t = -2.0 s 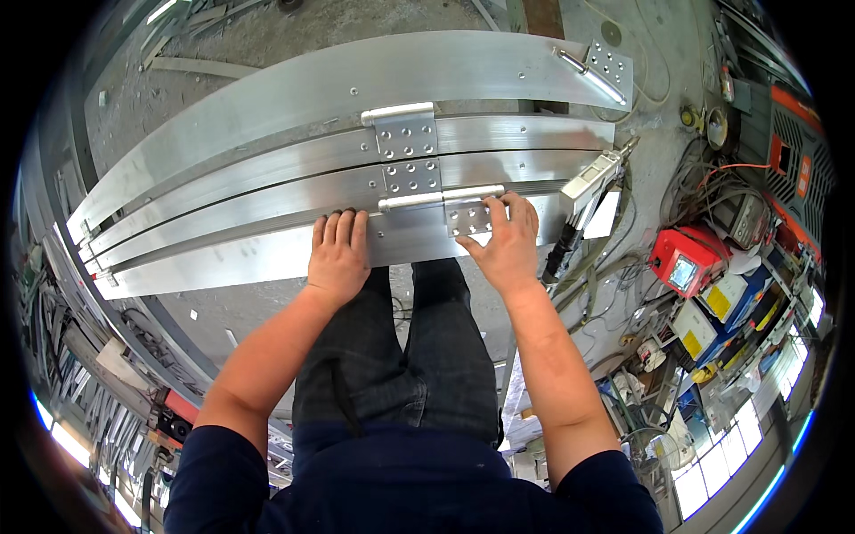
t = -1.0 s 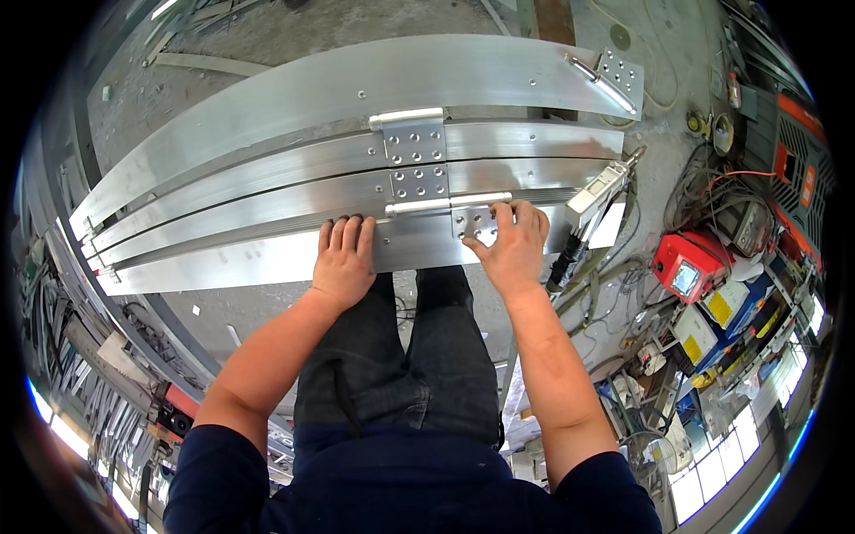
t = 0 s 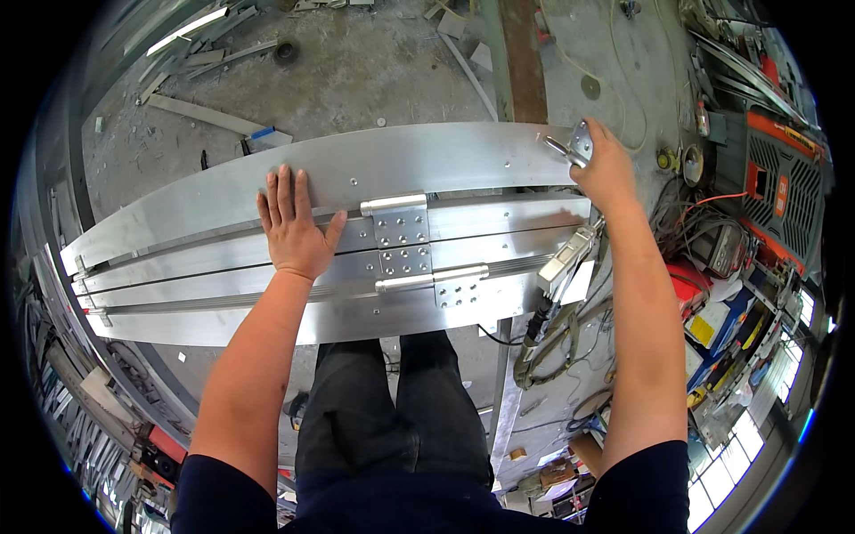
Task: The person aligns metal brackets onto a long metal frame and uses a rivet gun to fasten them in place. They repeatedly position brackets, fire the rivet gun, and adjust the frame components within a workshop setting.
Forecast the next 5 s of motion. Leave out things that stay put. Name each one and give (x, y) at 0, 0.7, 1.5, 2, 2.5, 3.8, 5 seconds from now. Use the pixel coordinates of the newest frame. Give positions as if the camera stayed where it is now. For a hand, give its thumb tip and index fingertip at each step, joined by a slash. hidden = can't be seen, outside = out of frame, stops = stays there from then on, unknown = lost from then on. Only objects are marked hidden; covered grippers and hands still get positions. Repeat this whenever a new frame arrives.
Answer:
perforated steel hinge leaf with pin: (576, 144) (632, 172) (488, 179) (469, 178) (469, 179) (455, 180) (455, 180)
long wide aluminum beam: (341, 168) (341, 168) (341, 168) (341, 168) (341, 168) (341, 168) (317, 175)
left hand: (342, 212)/(299, 170) (529, 254)/(499, 181) (351, 224)/(340, 216) (360, 225)/(345, 214) (364, 226)/(351, 218) (366, 226)/(351, 216) (378, 230)/(355, 226)
right hand: (582, 164)/(588, 118) (614, 186)/(657, 147) (503, 193)/(500, 153) (486, 186)/(476, 151) (489, 194)/(474, 156) (484, 191)/(502, 161) (596, 140)/(600, 153)

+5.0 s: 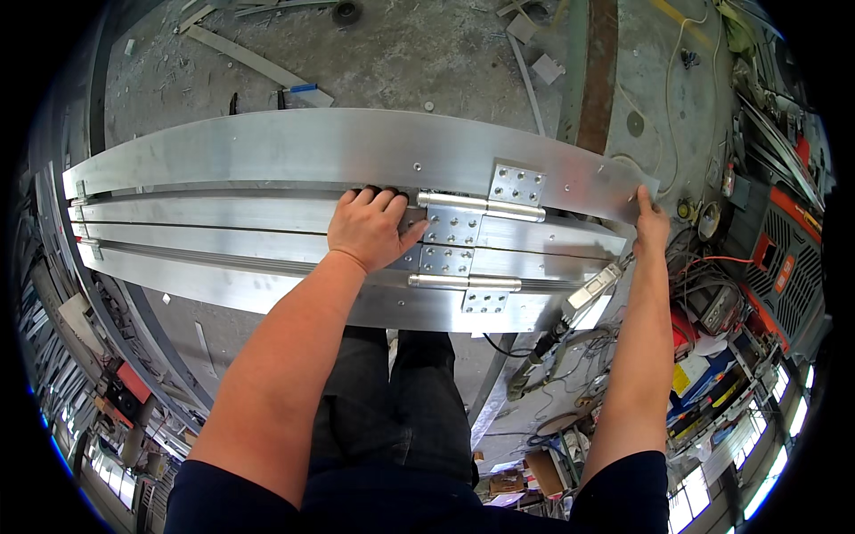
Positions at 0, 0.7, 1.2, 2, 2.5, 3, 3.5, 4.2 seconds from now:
silver gun tool with black handle: (589, 292) (589, 292) (577, 279) (607, 421) hidden hidden hidden (204, 504)
olive sleeved tool hose: (526, 379) (526, 379) (526, 379) (526, 379) (526, 379) (488, 388) (510, 444) (492, 478)
long wide aluminum beam: (361, 147) (161, 112) stops
left hand: (422, 221)/(398, 211) (421, 223)/(399, 209) (396, 218)/(385, 184) (380, 435)/(354, 389) outside outside unknown
right hand: (642, 184)/(639, 195) (583, 270)/(612, 255) (547, 307)/(581, 291) (559, 439)/(598, 416) unknown

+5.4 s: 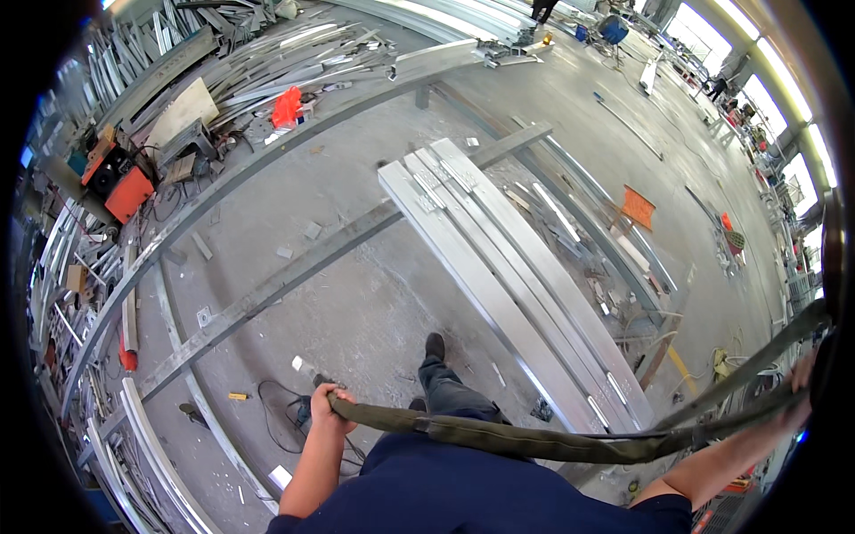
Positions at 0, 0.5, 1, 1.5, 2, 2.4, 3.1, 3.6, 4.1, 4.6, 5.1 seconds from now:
silver gun tool with black handle: (314, 375) (245, 309) (303, 158) (397, 176) (457, 239) (487, 224) (493, 228) (487, 222) stops
olive sleeved tool hose: (548, 445) (463, 275) (386, 153) (453, 135) (529, 219) (539, 235) (535, 246) (522, 232) stops
left hand: (332, 384)/(332, 391) (252, 318)/(254, 325) (332, 199)/(333, 200) (347, 228)/(365, 237) (285, 209)/(279, 208) (252, 230)/(243, 232) (275, 190)/(267, 194) (326, 160)/(319, 165) (318, 170)/(312, 174) (303, 193)/(291, 203) (307, 234)/(301, 248)
right hand: (810, 347)/(805, 346) (630, 235)/(630, 238) (397, 175)/(407, 154) (386, 215)/(401, 211) (437, 268)/(454, 270) (465, 233)/(479, 244) (481, 240)/(501, 250) (365, 234)/(372, 242) (374, 232)/(372, 240) (458, 296)/(461, 302) (473, 176)/(474, 182)

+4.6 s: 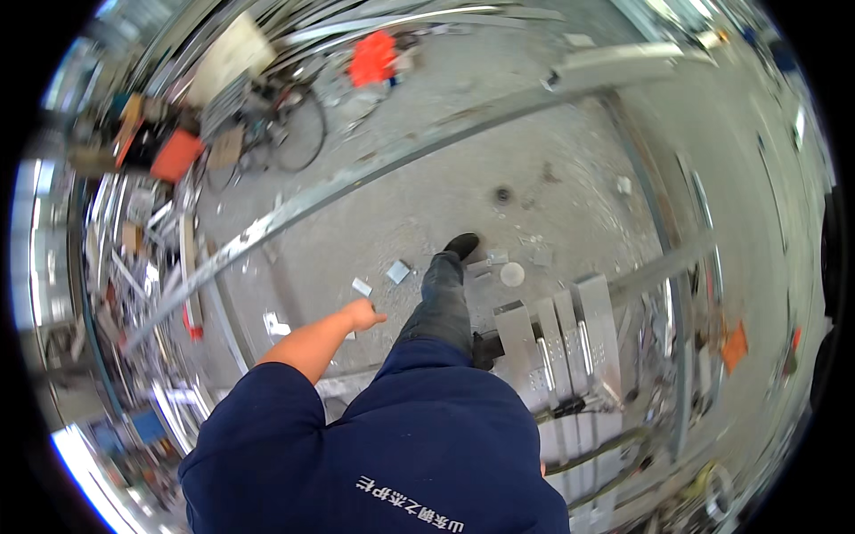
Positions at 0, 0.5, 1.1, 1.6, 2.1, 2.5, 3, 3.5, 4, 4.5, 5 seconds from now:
short rectangular aluminum tube: (615, 67) (615, 67) (615, 67) (615, 67) (615, 67) (623, 59) (647, 71) (647, 208) (590, 281) (579, 290) (582, 287)
left hand: (383, 318)/(367, 318) (387, 366)/(380, 377) (376, 328)/(370, 333) (381, 281)/(373, 282) (507, 113)/(493, 103) (575, 72)/(563, 49) (568, 95)/(562, 97) (556, 210)/(552, 191) (543, 272)/(530, 268) (549, 283)/(536, 279) (548, 285)/(537, 277)
right hand: (522, 447)/(523, 446) (598, 384)/(596, 382) (557, 428)/(556, 428) (524, 427)/(522, 426) (509, 433)/(504, 433) (482, 440)/(474, 443) (482, 433)/(474, 435) (545, 377)/(544, 377) (458, 389)/(460, 388) (447, 386)/(448, 385) (469, 382)/(470, 381)

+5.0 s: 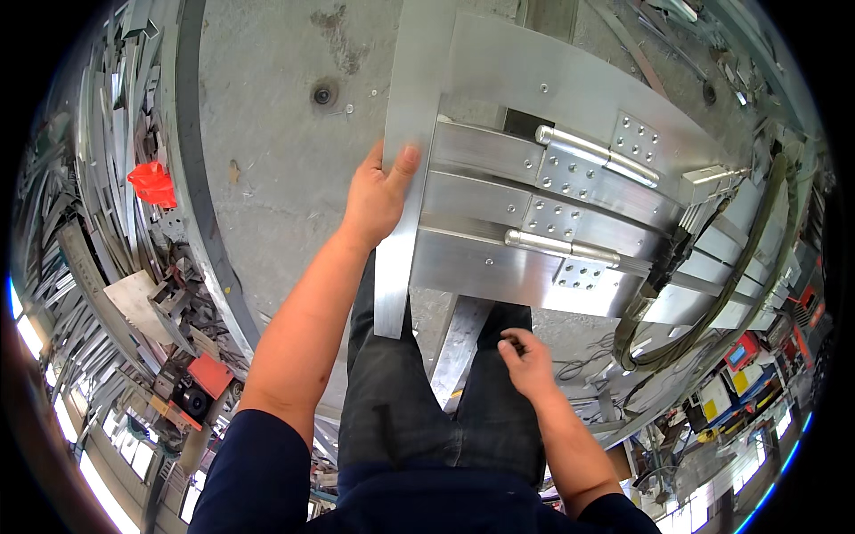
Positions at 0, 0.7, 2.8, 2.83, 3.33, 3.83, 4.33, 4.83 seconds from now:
long wide aluminum beam: (665, 144) (665, 144) (663, 128) (663, 127) (665, 124) (660, 124) (673, 146) (668, 139)
short rectangular aluminum tube: (412, 113) (412, 126) (415, 124) (415, 124) (418, 126) (415, 130) (409, 134) (409, 121)
left hand: (417, 147)/(410, 143) (422, 146)/(412, 125) (418, 151)/(396, 113) (419, 151)/(396, 113) (423, 153)/(398, 111) (423, 150)/(403, 111) (421, 142)/(408, 111) (418, 147)/(408, 118)
right hand: (502, 344)/(505, 335) (512, 231)/(521, 190) (536, 107)/(556, 39) (535, 108)/(552, 41) (536, 106)/(553, 45) (534, 100)/(557, 37) (535, 108)/(558, 52) (532, 112)/(553, 54)

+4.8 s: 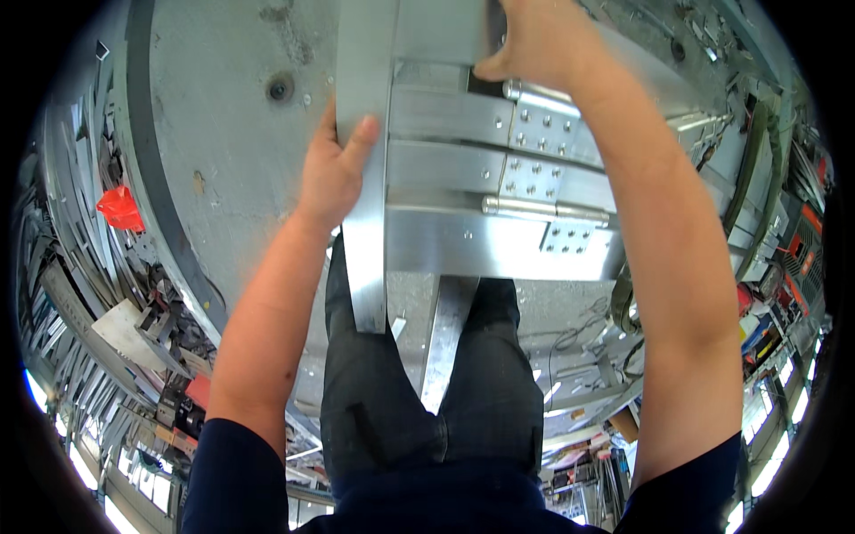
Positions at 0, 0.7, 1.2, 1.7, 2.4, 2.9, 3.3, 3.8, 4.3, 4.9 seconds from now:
long wide aluminum beam: (648, 80) (648, 76) (650, 81) (620, 84) (619, 84) (642, 87) stops
short rectangular aluminum tube: (363, 93) (367, 91) (369, 91) (364, 88) (366, 88) (361, 93) (360, 95) (361, 90) (332, 87) (367, 91)
left hand: (375, 117)/(362, 91) (379, 118)/(362, 84) (380, 117)/(361, 87) (373, 118)/(359, 88) (373, 121)/(359, 91) (369, 123)/(355, 93) (370, 122)/(355, 91) (360, 124)/(353, 101) (339, 127)/(338, 105) (377, 119)/(362, 88)
right hand: (495, 67)/(512, 5) (494, 59)/outside (490, 61)/outside (533, 4)/(541, 1) (531, 20)/(540, 1) (624, 63)/(662, 30) (623, 125)/(638, 110) (505, 209)/(518, 175) (453, 241)/(464, 210) (454, 185)/(460, 89)

